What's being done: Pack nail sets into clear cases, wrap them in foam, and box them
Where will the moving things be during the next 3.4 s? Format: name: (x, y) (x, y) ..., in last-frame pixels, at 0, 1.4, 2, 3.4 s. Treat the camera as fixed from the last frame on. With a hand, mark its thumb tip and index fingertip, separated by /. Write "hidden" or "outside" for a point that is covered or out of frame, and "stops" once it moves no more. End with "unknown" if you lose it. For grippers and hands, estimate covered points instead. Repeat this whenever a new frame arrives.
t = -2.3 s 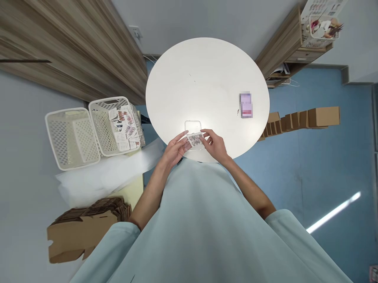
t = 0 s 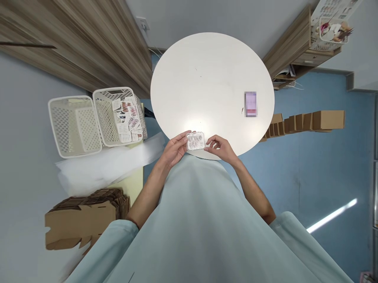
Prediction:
clear plastic hinged case: (196, 141) (172, 134) (167, 137) (153, 144)
card of press-on nails: (196, 141) (172, 134) (168, 138) (153, 144)
white foam sheet: (109, 165) (109, 165) (109, 165) (85, 174)
left hand: (189, 137)/(192, 132) (173, 138)/(172, 138) (156, 148)/(156, 148) (103, 174)/(105, 172)
right hand: (204, 148)/(207, 144) (181, 138)/(183, 144) (173, 141)/(177, 146) (116, 166)/(108, 158)

